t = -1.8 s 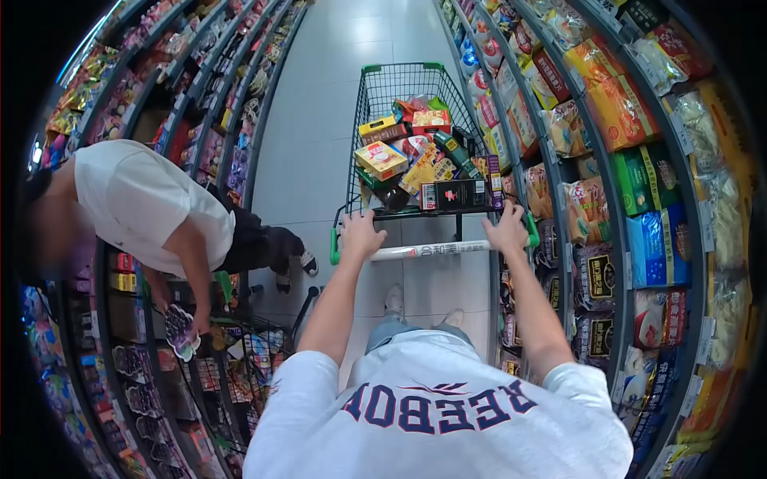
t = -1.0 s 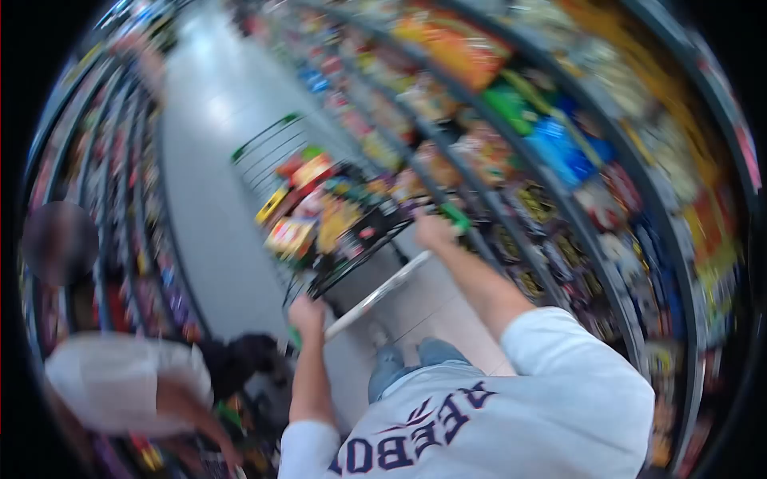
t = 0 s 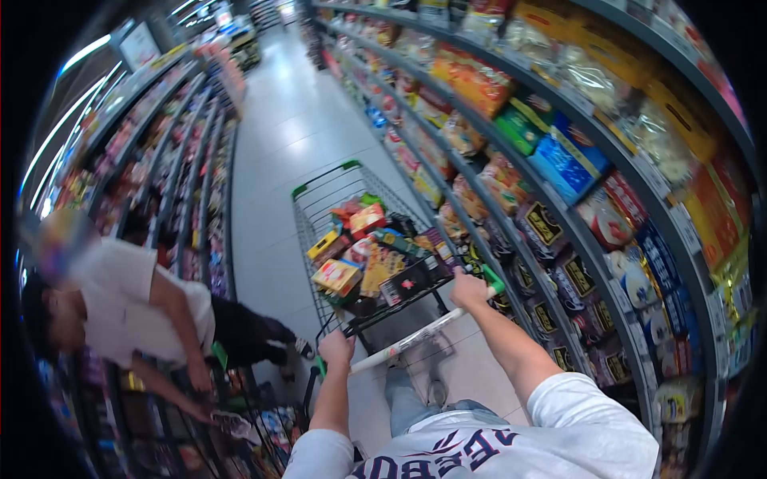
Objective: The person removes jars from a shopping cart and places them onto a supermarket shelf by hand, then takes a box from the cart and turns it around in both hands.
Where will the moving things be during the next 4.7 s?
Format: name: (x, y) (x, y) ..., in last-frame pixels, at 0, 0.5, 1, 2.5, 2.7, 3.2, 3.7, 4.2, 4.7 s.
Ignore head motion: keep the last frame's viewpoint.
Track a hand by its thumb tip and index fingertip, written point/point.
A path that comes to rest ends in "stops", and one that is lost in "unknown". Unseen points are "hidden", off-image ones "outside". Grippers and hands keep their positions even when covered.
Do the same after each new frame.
shopping cart with green trim: (374, 254) (376, 287) (381, 313) (374, 330) (372, 331) (374, 334) (384, 335) (382, 334) (378, 349)
yellow Nescafe box: (337, 277) (337, 277) (337, 277) (349, 355) (354, 355) (347, 356) (334, 356) (346, 354) (335, 368)
left hand: (353, 337)/(341, 340) (365, 361)/(352, 364) (354, 375)/(344, 375) (345, 394)/(334, 375) (346, 389)/(339, 375) (338, 386)/(335, 373) (332, 385)/(321, 377) (342, 384)/(335, 371) (327, 396)/(332, 386)
right hand: (456, 293)/(461, 273) (468, 314)/(475, 294) (478, 339)/(485, 322) (471, 375)/(481, 357) (468, 376)/(479, 359) (467, 377)/(479, 359) (471, 378)/(480, 361) (472, 378)/(478, 361) (467, 385)/(476, 369)

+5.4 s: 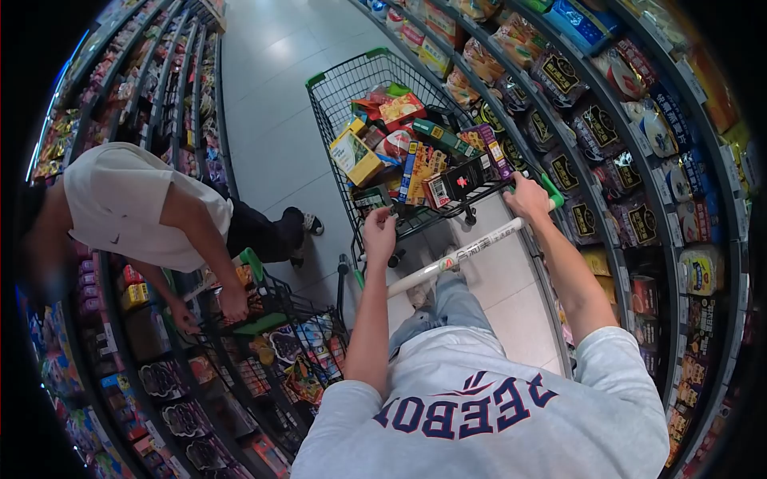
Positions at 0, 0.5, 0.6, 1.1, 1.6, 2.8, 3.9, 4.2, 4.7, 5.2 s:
shopping cart with green trim: (407, 151) (405, 158) (405, 159) (404, 159) (405, 162) (426, 156) (451, 160) (448, 159) (454, 167) (460, 169)
left hand: (391, 217)/(387, 209) (401, 222)/(400, 216) (401, 224)/(401, 219) (401, 227)/(402, 223) (401, 230)/(402, 227) (410, 240)/(400, 242) (432, 246)/(417, 253) (418, 244)/(414, 251) (426, 244)/(418, 252) (435, 248)/(426, 259)
right hand: (507, 195)/(516, 177) (507, 194)/(515, 176) (507, 195)/(515, 177) (508, 200)/(516, 180) (508, 204)/(517, 186) (519, 232)/(523, 215) unknown

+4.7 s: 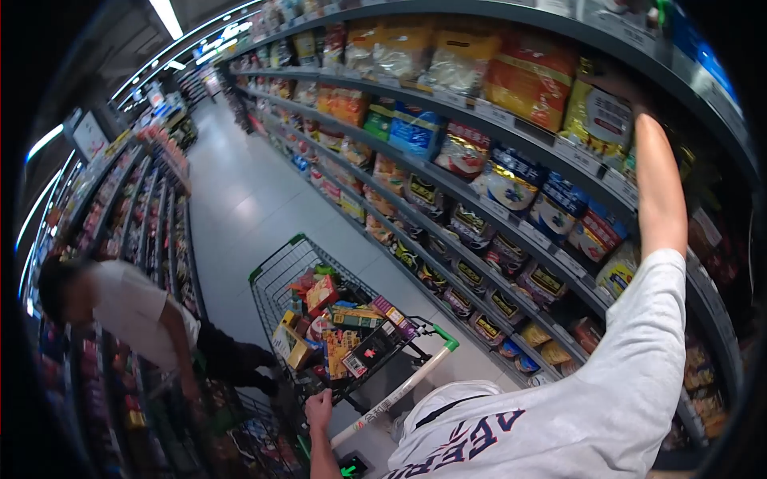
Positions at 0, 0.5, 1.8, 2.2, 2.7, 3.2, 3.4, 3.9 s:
shopping cart with green trim: (336, 329) (341, 329) (323, 332) (315, 332) (322, 337) (320, 339) (320, 342) (318, 346)
left hand: (328, 391)/(330, 397) (336, 392)/(337, 400) (348, 393)/(349, 401) (344, 396)/(346, 397) (346, 395)/(348, 397) (346, 400)/(347, 401) stops
right hand: (580, 77)/(585, 55) (577, 67)/(591, 65) (377, 292)/(372, 271) (369, 365)/(366, 342) (380, 362)/(366, 348) (351, 339)/(347, 327) (348, 353)/(335, 335) (355, 371)/(338, 363)

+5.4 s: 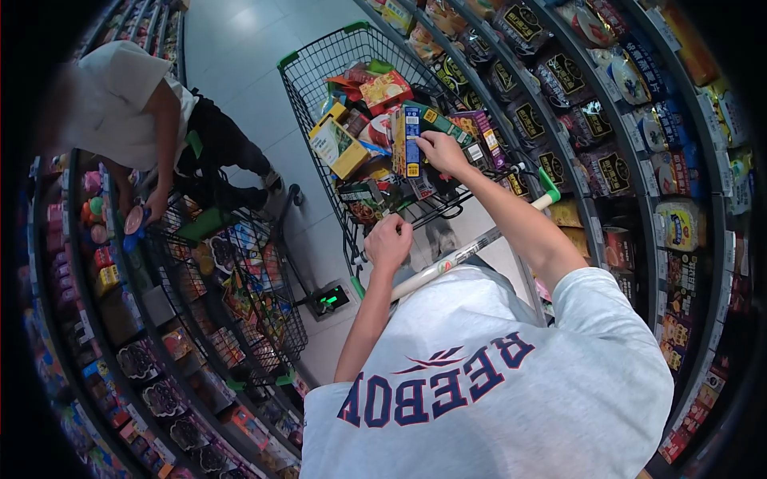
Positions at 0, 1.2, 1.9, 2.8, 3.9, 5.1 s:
large red-lidded coffee jar: hidden hidden (373, 189) (348, 199) (392, 183) (475, 194)
yellow and blue snack box: (409, 141) (372, 187) stops
left hand: (404, 224)/(401, 226) (405, 225)/(401, 228) (402, 222)/(396, 215) (373, 232)/(342, 206) (406, 230)/(366, 189) (416, 243)/(410, 227)
right hand: (418, 145)/(417, 142) (384, 209)/(395, 201) (381, 194)/(408, 176) (389, 217)/(389, 190) (416, 192)/(386, 189) (481, 203)/(469, 191)

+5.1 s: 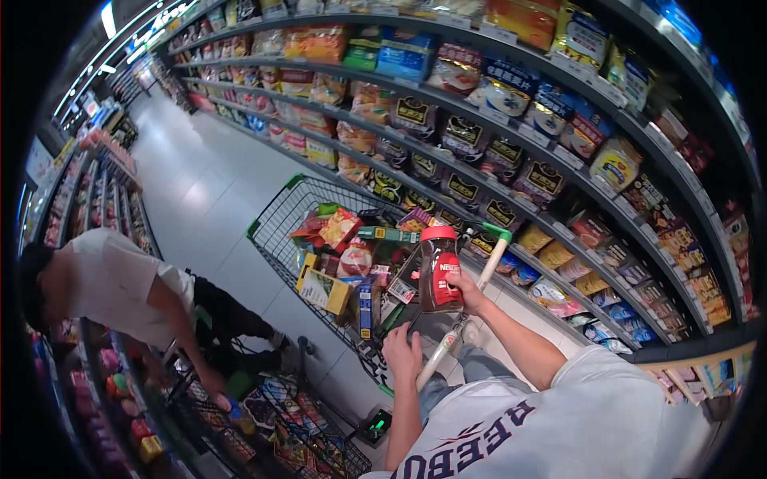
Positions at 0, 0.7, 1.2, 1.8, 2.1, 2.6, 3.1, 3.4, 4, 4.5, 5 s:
shopping cart with green trim: (348, 263) (355, 261) (371, 257) (390, 259) (393, 260) (395, 261) (387, 263) (394, 264) (395, 266) (399, 272) (401, 277)
large red-lidded coffee jar: (440, 271) (443, 271) (507, 258) (682, 216) (733, 215) (734, 192) (721, 186) (720, 186) (721, 187) (726, 199) hidden
left hand: (417, 333)/(407, 324) (412, 336)/(400, 330) (414, 342)/(403, 335) (424, 346)/(411, 337) (426, 349)/(414, 337) (427, 345)/(416, 335) (419, 343)/(409, 335) (426, 345)/(416, 336) (429, 346)/(415, 339) (417, 351)/(404, 343) (426, 348)/(421, 344)
right hand: (446, 275)/(435, 272) (449, 278)/(437, 271) (515, 260)/(497, 258) (690, 225)/(678, 211) (729, 219)/(734, 208) (727, 192)/(738, 187) (717, 186)/(726, 186) (714, 187)/(726, 190) (714, 187)/(725, 192) (715, 187)/(724, 191) (557, 255)/(559, 240)

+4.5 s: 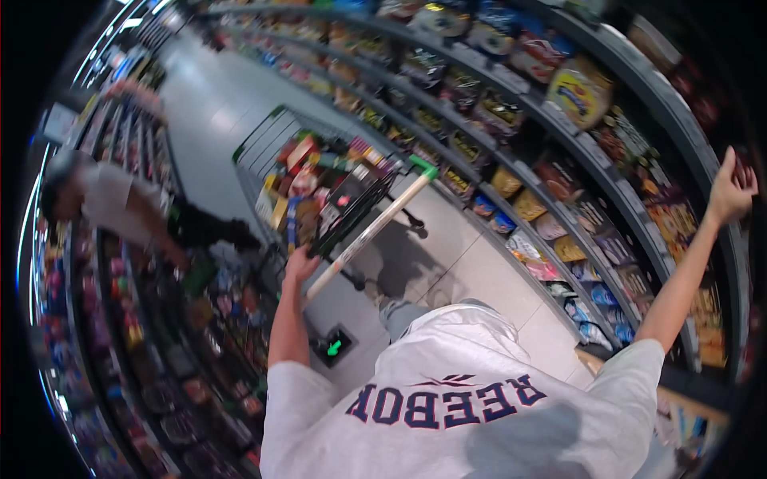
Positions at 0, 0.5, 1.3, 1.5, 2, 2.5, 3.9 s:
shopping cart with green trim: (321, 186) (314, 189) (315, 198) (314, 199) (302, 201) (297, 197) (294, 204)
left hand: (317, 258)/(311, 249) (320, 255)/(320, 252) (342, 260)/(335, 268) (342, 260)/(338, 270) (341, 260)/(336, 270) (338, 258)/(334, 267) (317, 257)/(316, 254)
right hand: (727, 147)/(742, 163) (442, 175)/(449, 158) (384, 214)/(386, 205) (379, 212)/(381, 202) (334, 225)/(335, 203) (335, 213)/(341, 200) (306, 227)/(314, 212)

